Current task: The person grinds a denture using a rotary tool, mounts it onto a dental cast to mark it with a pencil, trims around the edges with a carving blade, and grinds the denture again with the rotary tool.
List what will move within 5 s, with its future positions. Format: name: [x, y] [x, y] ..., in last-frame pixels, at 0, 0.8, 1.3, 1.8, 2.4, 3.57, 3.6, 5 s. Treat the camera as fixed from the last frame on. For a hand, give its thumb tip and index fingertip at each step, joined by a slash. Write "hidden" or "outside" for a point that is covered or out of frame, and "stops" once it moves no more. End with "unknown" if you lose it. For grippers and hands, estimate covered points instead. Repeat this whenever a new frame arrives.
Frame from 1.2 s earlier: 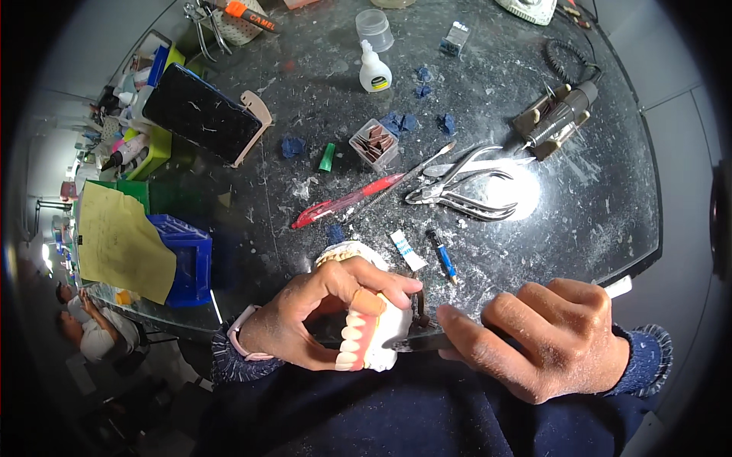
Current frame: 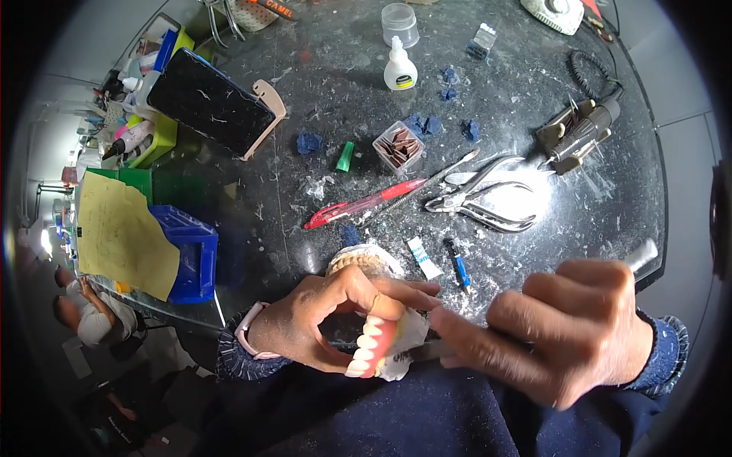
pink denture with white teeth: [373, 343] [375, 336] [393, 336] [405, 333] [409, 333] [415, 346] [415, 346] [316, 291]
white plaster dental cast: [400, 337] [405, 331] [420, 322] [426, 311] [429, 310] [442, 320] [442, 320] [385, 289]
carving knife with wooden handle: [532, 314] [526, 320] [554, 342] [549, 358] [558, 359] [543, 357] [546, 358] [480, 270]
left hand: [382, 374]/[389, 313] [390, 362]/[382, 306] [404, 347]/[421, 297] [422, 341]/[429, 288] [426, 347]/[432, 287] [434, 358]/[445, 303] [433, 360]/[445, 304] [262, 324]/[377, 267]
right hand: [464, 344]/[447, 307] [466, 350]/[459, 308] [467, 361]/[456, 330] [501, 353]/[489, 337] [495, 362]/[494, 340] [491, 366]/[500, 336] [491, 367]/[503, 337] [598, 135]/[582, 112]

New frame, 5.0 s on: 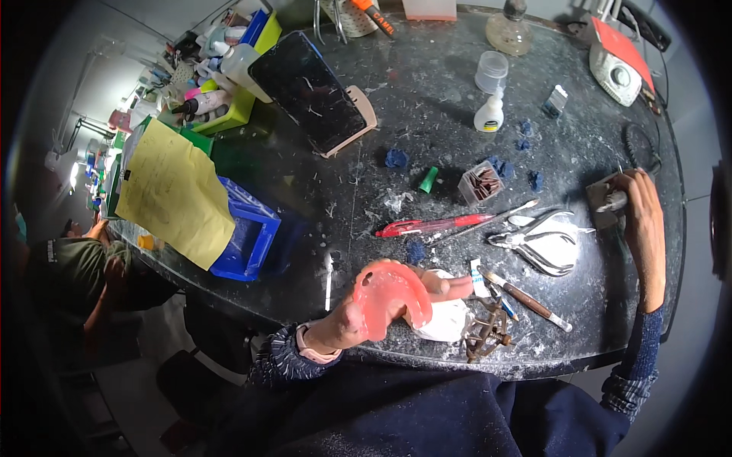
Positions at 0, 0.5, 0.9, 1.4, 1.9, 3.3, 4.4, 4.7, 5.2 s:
pink denture with white teeth: [389, 295] [397, 336] [414, 328] [453, 302] [452, 300] [477, 278] [475, 277] [480, 274] [480, 273]
corded rotary grinding handpiece: [618, 200] [643, 191] [639, 233] [559, 286] [563, 274] [521, 299] [515, 301] [518, 297] [521, 290]
left hand: [332, 316]/[443, 283] [392, 354]/[449, 347] [446, 365]/[440, 276] [480, 327]/[454, 226] [462, 338]/[455, 235] [472, 341]/[474, 247] [472, 333]/[471, 251] [477, 337]/[471, 247] [477, 336]/[471, 244]
right hand: [633, 200]/[624, 178] [643, 198]/[653, 165] [597, 250]/[613, 205] [494, 318]/[487, 276] [496, 322]/[492, 277] [472, 322]/[517, 284] [470, 325]/[513, 286] [471, 324]/[507, 277] [474, 322]/[501, 265]

